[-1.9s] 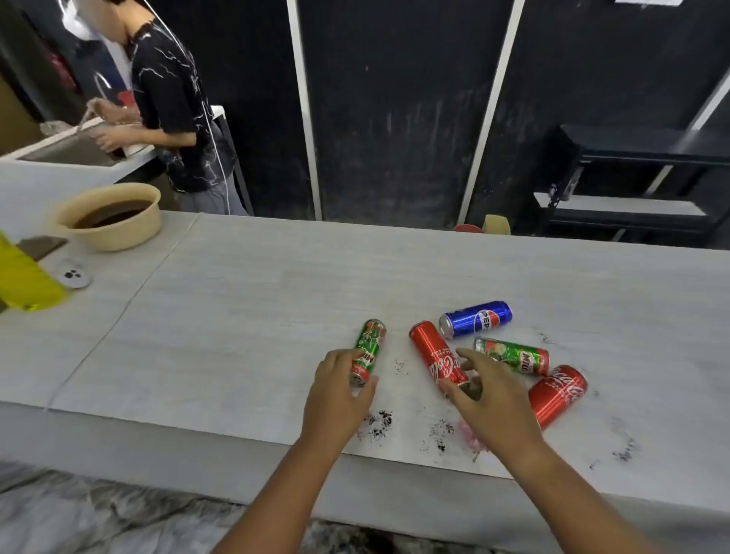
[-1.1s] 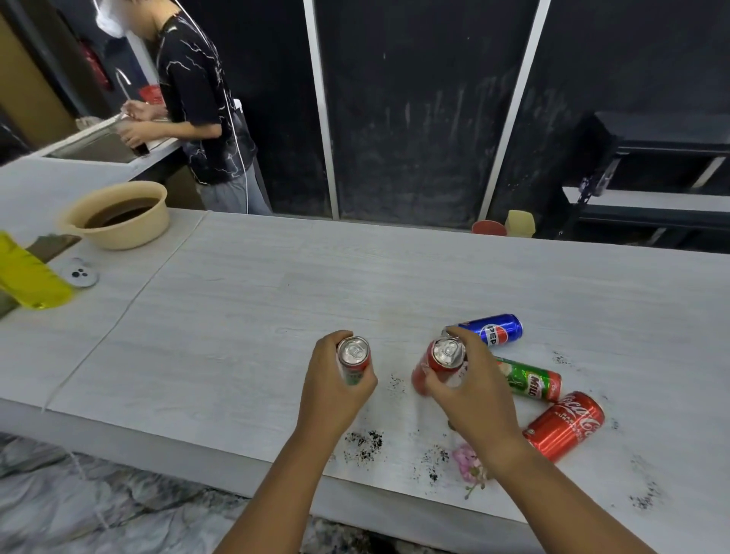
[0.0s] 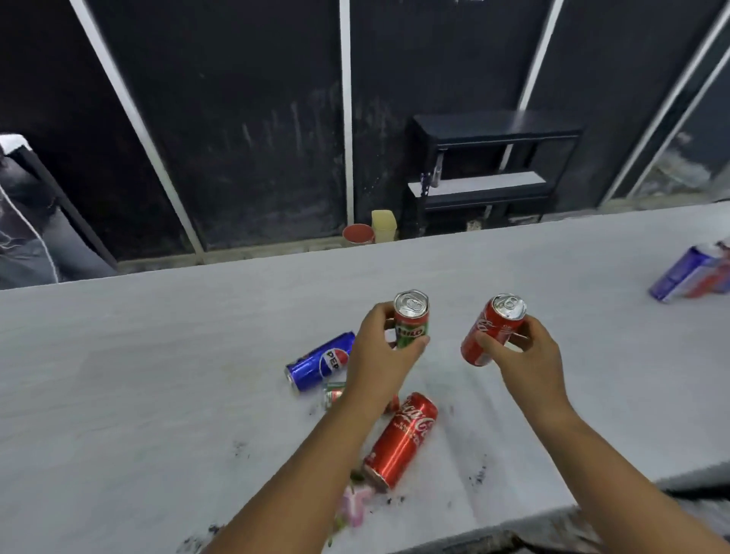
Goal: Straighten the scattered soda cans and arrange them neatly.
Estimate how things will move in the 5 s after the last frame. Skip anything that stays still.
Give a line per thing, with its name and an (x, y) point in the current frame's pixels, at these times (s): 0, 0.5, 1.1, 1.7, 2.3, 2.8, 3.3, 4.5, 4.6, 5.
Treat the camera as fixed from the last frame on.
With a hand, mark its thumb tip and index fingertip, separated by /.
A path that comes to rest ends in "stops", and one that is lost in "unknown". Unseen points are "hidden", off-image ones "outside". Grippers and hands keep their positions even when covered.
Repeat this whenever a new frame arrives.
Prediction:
green Milo can: (411, 320) (504, 319) stops
red Coca-Cola can: (493, 329) (549, 313) stops
green Milo can: (342, 396) (342, 396) (342, 396) (375, 391) (390, 370) (387, 377) (501, 354) (529, 358) stops
red Coca-Cola can: (400, 441) (400, 441) (400, 441) (404, 439) (430, 397) (428, 394) (572, 346) stops
blue Pepsi can: (322, 361) (322, 361) (322, 361) (322, 361) (322, 361) (322, 361) (322, 361) (342, 348) (339, 350) (372, 343)
left hand: (434, 341)/(412, 308) (516, 340)/(497, 311) (449, 329)/(431, 299) (390, 412)/(391, 373) (401, 380)/(392, 340) (403, 395)/(390, 357) (511, 376)/(498, 341) (359, 359)/(339, 326) (353, 364)/(334, 331) (391, 361)/(377, 330)
right hand: (486, 336)/(508, 315) (537, 317)/(555, 302) (514, 366)/(535, 348) (404, 410)/(425, 392) (426, 399)/(445, 358) (417, 421)/(433, 382) (549, 361)/(573, 343) (507, 413)/(518, 397) (507, 414)/(516, 399) (502, 412)/(511, 395)

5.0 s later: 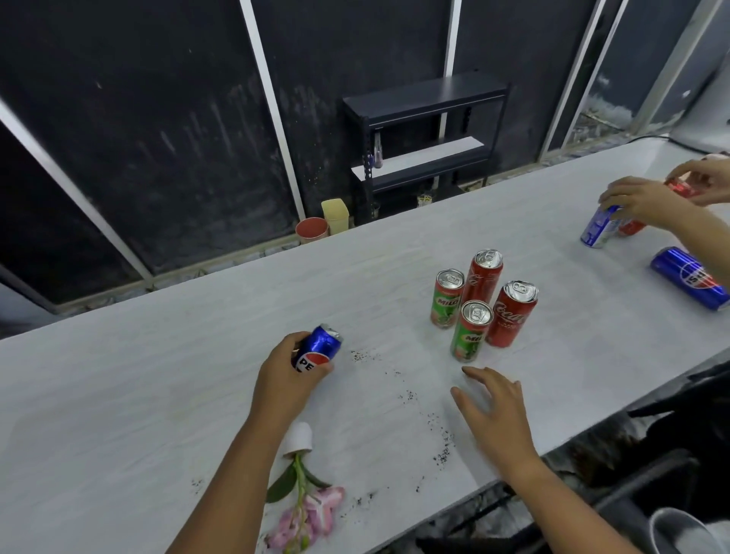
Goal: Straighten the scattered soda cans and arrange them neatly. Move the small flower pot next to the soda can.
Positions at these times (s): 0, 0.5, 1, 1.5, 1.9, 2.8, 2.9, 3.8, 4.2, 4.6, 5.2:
blue Pepsi can: (314, 351) (424, 363) (541, 353) stops
small white pot with pink flower: (300, 477) (300, 477) (300, 477) (300, 477) (300, 477) (257, 442) (264, 425) (352, 321) (390, 297) stops
left hand: (337, 365)/(317, 336) (438, 371)/(416, 331) (395, 415)/(379, 385) (363, 406)/(354, 383) (218, 414)/(213, 401) (201, 426)/(201, 410) (201, 425)/(201, 409) (201, 425)/(202, 408) (202, 424)/(203, 407) (201, 424)/(203, 406) (209, 454)/(213, 431)
right hand: (451, 391)/(457, 372) (417, 386)/(427, 349) (521, 369)/(551, 349) (515, 408)/(549, 390) (368, 438)/(362, 424) (301, 414)/(295, 402) (305, 410)/(296, 401) (362, 351)/(368, 332) (389, 322)/(397, 309) (399, 340)/(412, 322) (392, 439)/(385, 427)

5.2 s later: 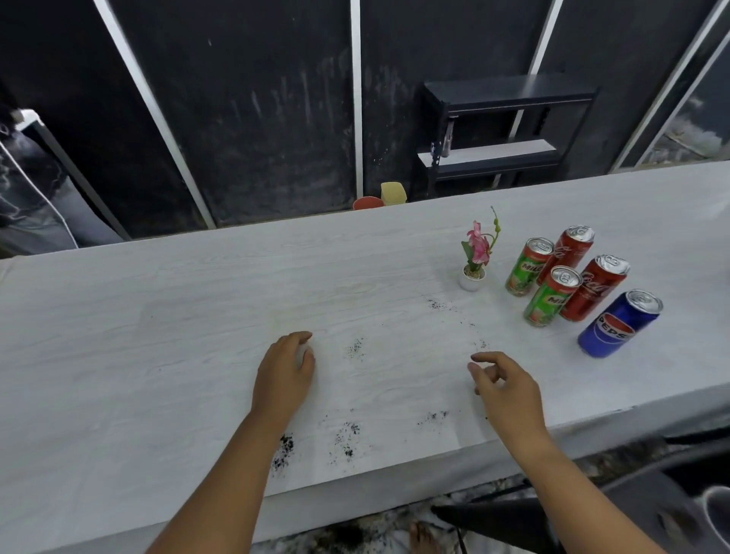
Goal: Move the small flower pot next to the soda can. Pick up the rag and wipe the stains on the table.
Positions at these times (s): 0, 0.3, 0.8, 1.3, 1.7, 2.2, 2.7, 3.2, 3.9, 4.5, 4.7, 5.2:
brown rag: hidden hidden hidden outside outside outside outside (509, 474) (356, 347) (340, 305) (331, 306) (332, 341)
left hand: (308, 353)/(311, 338) (330, 386)/(335, 366) (368, 406)/(375, 388) (541, 433)/(551, 415) outside outside outside (483, 465)/(482, 454) (320, 347)/(323, 339) (308, 297)/(308, 292) (267, 321)/(266, 312) (234, 343)/(228, 335)
right hand: (474, 368)/(471, 355) (450, 391)/(448, 369) (456, 416)/(461, 390) (630, 481)/(636, 452) outside outside outside (553, 481)/(556, 465) (374, 332)/(365, 322) (355, 284)/(354, 275) (337, 291)/(330, 279) (338, 343)/(327, 333)

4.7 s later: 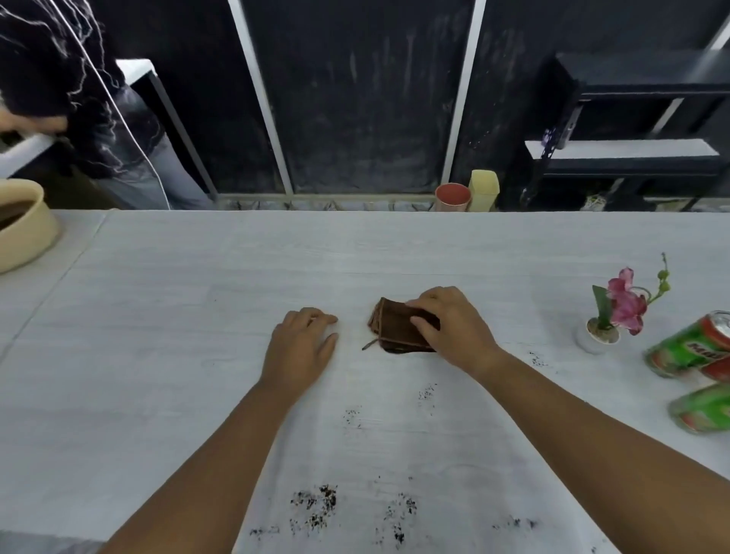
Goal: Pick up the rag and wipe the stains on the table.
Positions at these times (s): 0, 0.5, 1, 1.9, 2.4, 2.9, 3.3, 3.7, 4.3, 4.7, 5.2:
brown rag: (403, 327) (396, 369) (418, 329) (525, 310) (425, 397) (494, 353) (556, 374) (564, 374) (549, 378) (444, 413) (609, 434)
left hand: (330, 334)/(330, 321) (291, 353)/(287, 341) stops
right hand: (416, 318)/(410, 301) (407, 385)/(396, 369) (423, 333)/(416, 321) (542, 325)/(537, 323) (442, 427)/(434, 410) (498, 380)/(492, 368) (582, 378)/(576, 360) (575, 378)/(567, 367) (565, 381)/(557, 368) (462, 414)/(455, 400) (632, 446)/(624, 431)

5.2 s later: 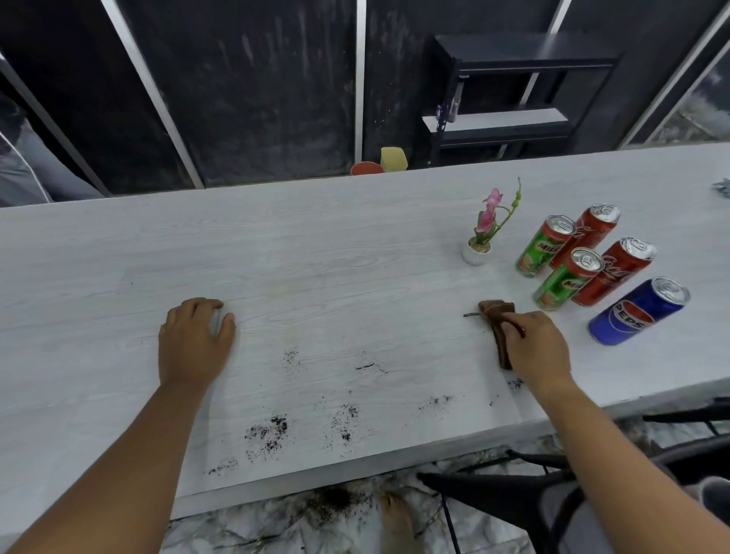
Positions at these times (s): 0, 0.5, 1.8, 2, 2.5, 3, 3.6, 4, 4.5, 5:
brown rag: (500, 329) (406, 365) (446, 369) (378, 392) (385, 330) (297, 324) (272, 407) (280, 343) (293, 360) (296, 360)
left hand: (223, 321)/(217, 311) (231, 351)/(222, 333) (205, 381)/(205, 361) (203, 384)/(195, 364) (190, 383)/(188, 362) (191, 382)/(188, 361) (191, 381)/(186, 361) (189, 381)/(185, 361) (209, 370)/(204, 353) (292, 365)/(290, 338)
right hand: (510, 326)/(505, 318) (424, 353)/(417, 342) (456, 368)/(454, 358) (386, 392)/(383, 379) (385, 335)/(383, 323) (302, 311)/(293, 303) (291, 409)/(271, 405) (292, 343)/(280, 335) (411, 368)/(401, 350) (417, 368)/(408, 352)

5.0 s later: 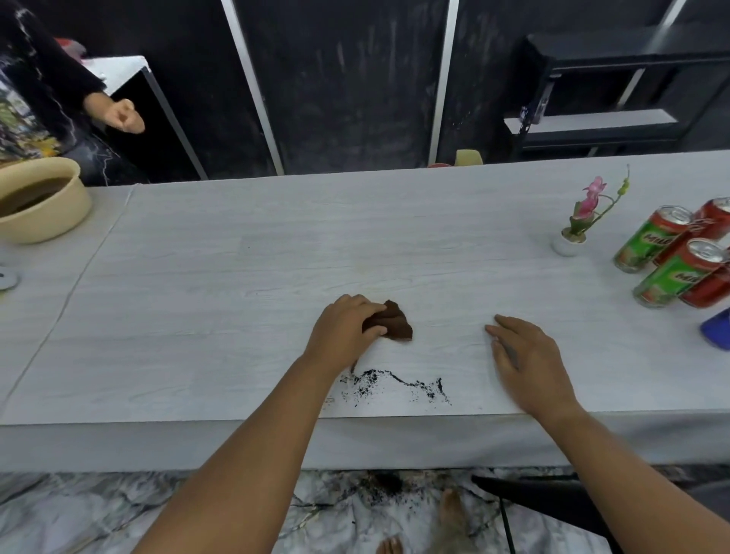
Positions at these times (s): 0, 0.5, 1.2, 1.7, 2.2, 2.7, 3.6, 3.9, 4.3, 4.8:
brown rag: (386, 323) (268, 364) (343, 361) (378, 372) (351, 343) (397, 331) (440, 329) (410, 384) (442, 355) (399, 406)
left hand: (383, 326)/(382, 303) (271, 367)/(258, 365) (339, 356)/(325, 355) (382, 369)/(368, 365) (344, 333)/(331, 334) (387, 330)/(380, 309) (319, 350)/(318, 334) stops
right hand: (502, 346)/(493, 329) (502, 347)/(492, 331) (502, 349)/(493, 331) (501, 348)/(494, 331) (501, 348)/(493, 331) (499, 345)/(491, 329) (448, 332)/(448, 318) (416, 390)/(415, 374) (440, 352)/(441, 341) (403, 399)/(399, 383)

